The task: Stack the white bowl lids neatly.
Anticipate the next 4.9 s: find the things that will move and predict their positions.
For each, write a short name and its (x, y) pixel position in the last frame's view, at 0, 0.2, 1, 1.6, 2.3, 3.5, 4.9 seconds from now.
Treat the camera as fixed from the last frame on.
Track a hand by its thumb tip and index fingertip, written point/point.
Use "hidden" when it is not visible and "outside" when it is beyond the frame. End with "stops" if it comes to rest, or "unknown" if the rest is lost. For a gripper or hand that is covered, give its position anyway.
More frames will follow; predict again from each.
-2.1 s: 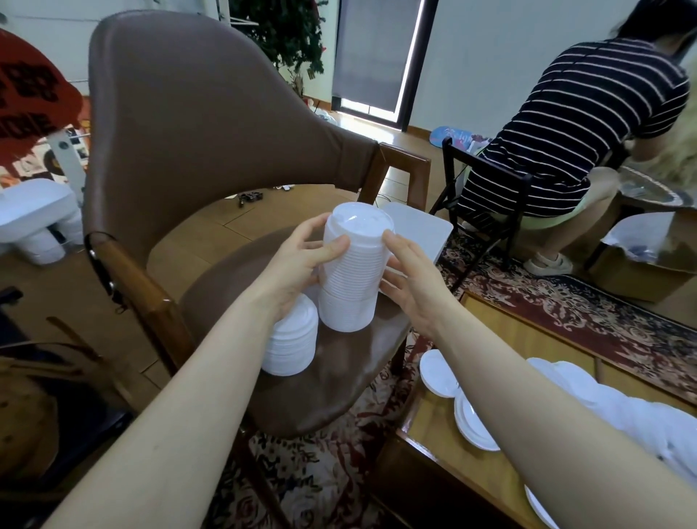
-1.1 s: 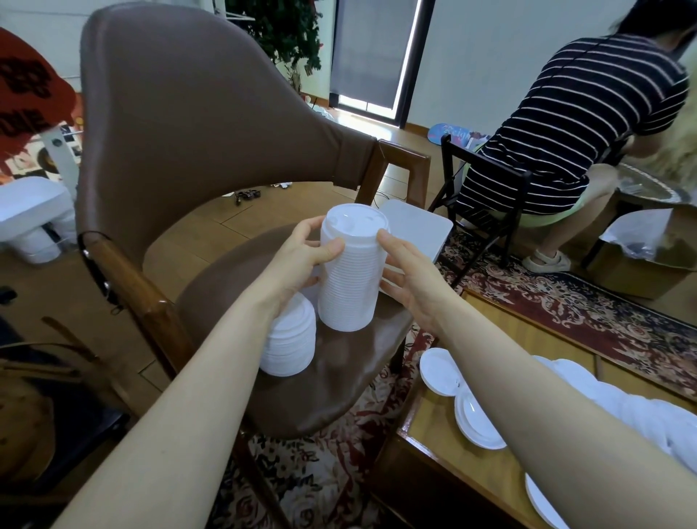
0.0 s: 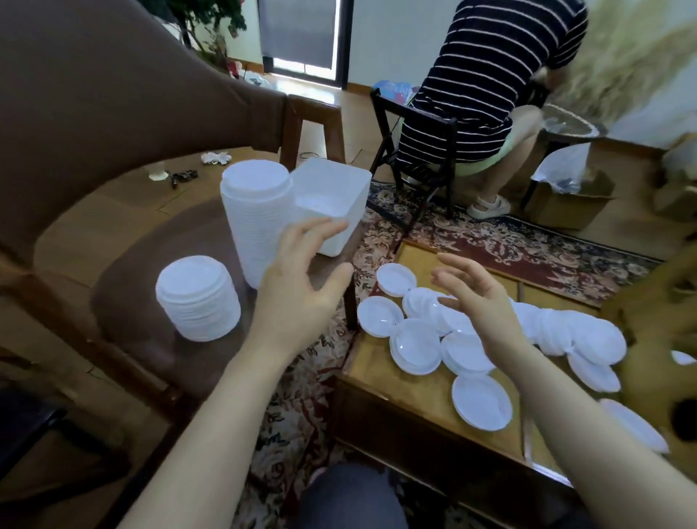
small stack of white lids: (481, 401) (481, 401) (472, 404) (494, 384) (484, 387) (444, 354) (481, 379)
white plastic lid: (466, 353) (466, 353) (466, 353) (466, 353) (466, 353) (519, 369) (494, 372)
left hand: (347, 262)/(350, 219) (410, 301)/(416, 262) (458, 371)/(462, 343) (486, 353)/(493, 364) (498, 389)/(495, 376) (449, 332)/(433, 322) (484, 355)/(486, 350)
right hand: (439, 275)/(437, 257) (493, 320)/(492, 299) (486, 438)/(492, 437) (535, 385)/(521, 383) (520, 391)/(501, 385) (510, 389)/(534, 343) (494, 403)/(498, 343)

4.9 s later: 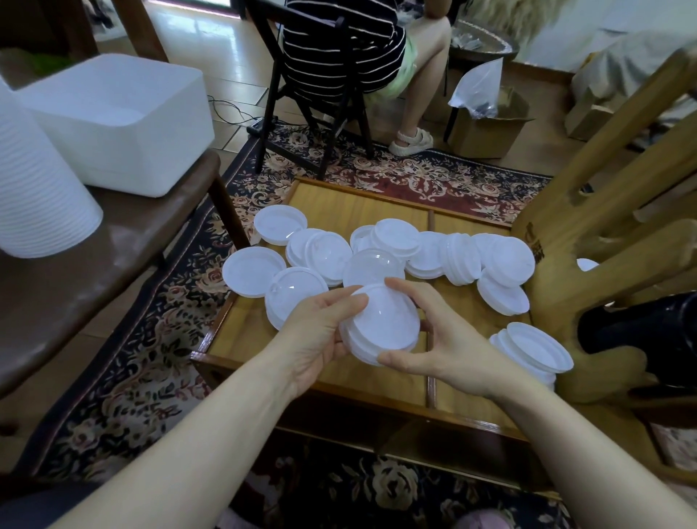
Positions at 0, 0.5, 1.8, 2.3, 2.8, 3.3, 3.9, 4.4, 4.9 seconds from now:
small stack of white lids: (379, 326) (364, 320) (341, 311) (343, 313) (354, 326) (356, 310) (369, 326) (383, 323) (388, 320)
white plastic lid: (372, 268) (372, 268) (403, 316) (407, 315) (415, 313) (397, 315) (388, 310) (396, 318) (399, 317)
left hand: (366, 298)/(374, 290) (356, 307)/(359, 287) (336, 297)/(338, 280) (338, 299)/(338, 282) (349, 312)/(350, 295) (345, 287)/(352, 282) (355, 281)/(371, 278) (371, 279)/(386, 282) (382, 287)/(383, 276)
right hand: (377, 356)/(384, 279) (371, 350)/(380, 283) (394, 367)/(401, 344) (398, 337)/(410, 329) (446, 297)/(445, 305) (427, 317)/(408, 281) (384, 344)/(383, 284) (384, 349)/(384, 280) (366, 352)/(394, 278)

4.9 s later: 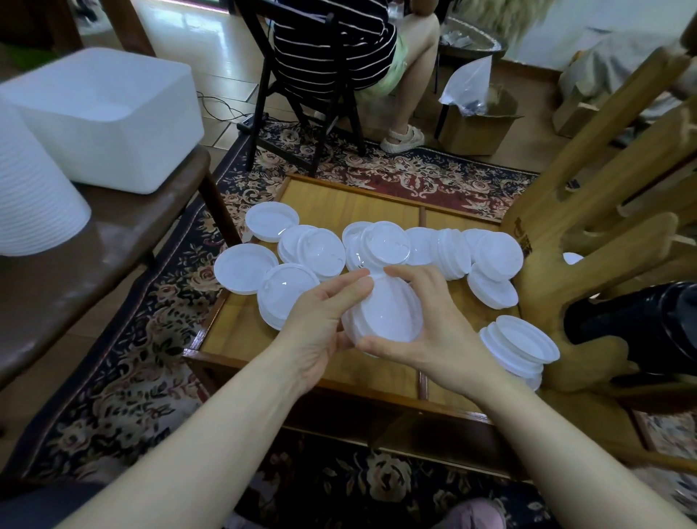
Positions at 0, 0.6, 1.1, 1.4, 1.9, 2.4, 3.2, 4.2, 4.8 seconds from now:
small stack of white lids: (380, 314) (380, 314) (338, 297) (339, 295) (350, 294) (355, 292) (377, 308) (379, 299) (386, 304)
white plastic lid: (404, 331) (404, 331) (390, 318) (400, 282) (397, 270) (418, 294) (397, 294) (388, 291) hidden
left hand: (373, 281)/(374, 271) (373, 294)/(373, 270) (330, 279)/(315, 264) (333, 282)/(331, 268) (351, 274)/(339, 256) (352, 275)/(346, 257) (360, 276)/(376, 270) (364, 280)/(376, 272) (369, 289)/(379, 276)
right hand: (358, 345)/(385, 273) (373, 349)/(380, 267) (382, 350)/(396, 285) (387, 303)/(406, 261) (423, 269)/(385, 273) (430, 281)/(426, 260) (413, 285)/(408, 277) (402, 292)/(397, 278) (364, 339)/(393, 258)

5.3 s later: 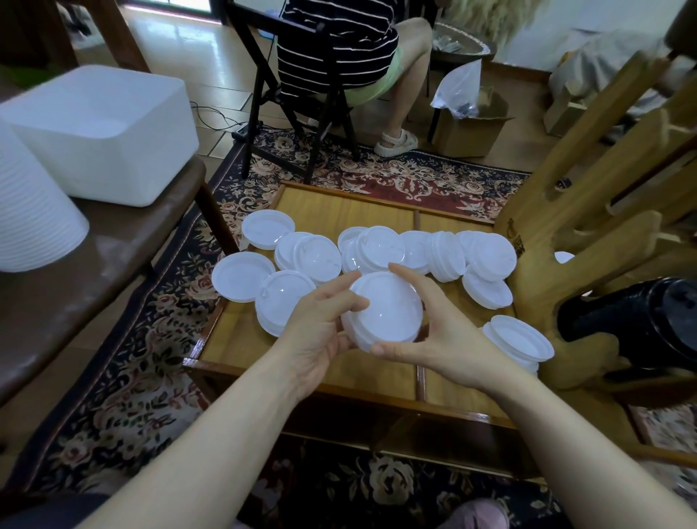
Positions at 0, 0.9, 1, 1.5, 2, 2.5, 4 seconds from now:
small stack of white lids: (382, 311) (249, 235) (225, 231) (204, 224) (238, 233) (279, 252) (352, 278)
white plastic lid: (283, 300) (283, 300) (283, 300) (287, 308) (358, 332) (365, 316) (380, 255)
white plastic lid: (317, 257) (317, 257) (317, 257) (319, 254) (353, 266) (359, 271) (359, 271)
white plastic lid: (243, 276) (243, 276) (243, 276) (233, 272) (290, 288) (319, 291) (319, 291)
left hand: (371, 302)/(374, 277) (239, 225)/(229, 194) (216, 219)/(200, 191) (191, 213)/(176, 189) (226, 223)/(220, 197) (268, 240)/(263, 216) (343, 256)/(348, 238)
right hand: (365, 351)/(387, 264) (322, 319)/(338, 256) (302, 318)/(313, 259) (249, 310)/(255, 269) (334, 344)/(333, 314) (352, 340)/(360, 273) (375, 307)/(388, 232)

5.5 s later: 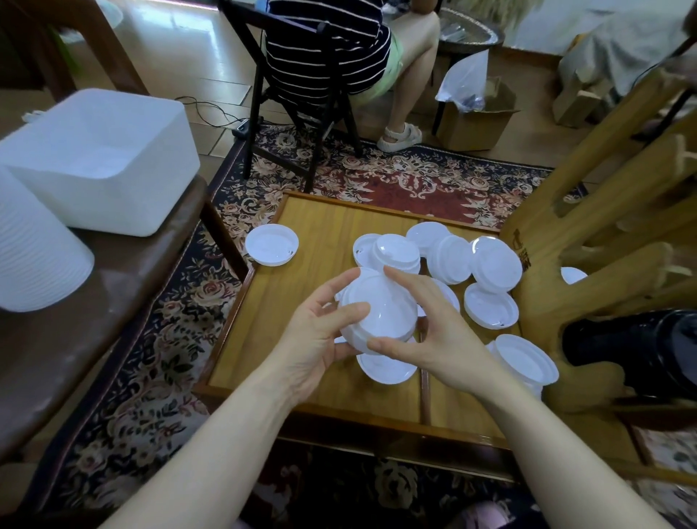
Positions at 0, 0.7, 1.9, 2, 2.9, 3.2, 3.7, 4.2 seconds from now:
small stack of white lids: (377, 312) (319, 286) (362, 309) (361, 309) (381, 312) (379, 313) (354, 308) (357, 309)
white plastic lid: (387, 366) (380, 344) (393, 306) (392, 304) (387, 308) hidden hidden hidden
white plastic lid: (442, 297) (442, 297) (442, 297) (442, 297) (442, 297) (442, 297) (434, 298) (432, 316)
left hand: (380, 308)/(368, 272) (311, 279)/(298, 251) (358, 296)/(354, 267) (357, 295)/(355, 268) (381, 305)/(368, 274) (369, 307)/(366, 273) (343, 302)/(341, 273) (351, 298)/(345, 274)
right hand: (369, 340)/(382, 266) (398, 373)/(397, 366) (378, 340)/(393, 261) (380, 338)/(392, 265) (360, 338)/(386, 268) (368, 344)/(386, 272) (422, 324)/(430, 293) (423, 328)/(424, 331)

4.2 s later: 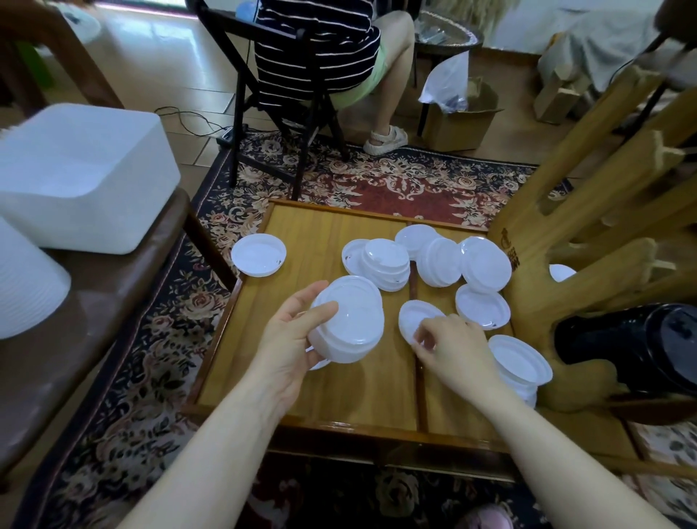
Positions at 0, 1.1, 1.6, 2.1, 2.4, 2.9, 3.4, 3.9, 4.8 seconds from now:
small stack of white lids: (346, 319) (354, 321) (365, 319) (366, 320) (364, 319) (319, 298) (283, 288) (324, 292) (347, 308)
white plastic lid: (421, 323) (377, 296) (375, 307) (370, 312) hidden hidden hidden hidden hidden
white plastic lid: (357, 300) (357, 300) (357, 300) (357, 300) (357, 300) (357, 300) (347, 303) (368, 278) (362, 294)
left hand: (339, 308)/(332, 283) (345, 302)/(341, 277) (353, 298)/(352, 282) (354, 307)/(350, 283) (351, 307)/(346, 276) (312, 289)/(304, 259) (272, 275)/(259, 254) (322, 282)/(312, 257) (331, 285)/(337, 272)
right hand: (415, 333)/(416, 336) (372, 331)/(386, 274) (365, 345)/(385, 289) (360, 350)/(374, 287) (356, 351)/(373, 287) (360, 332)/(378, 276) (353, 327)/(344, 271) (355, 296)/(377, 252) (349, 327)/(366, 267)

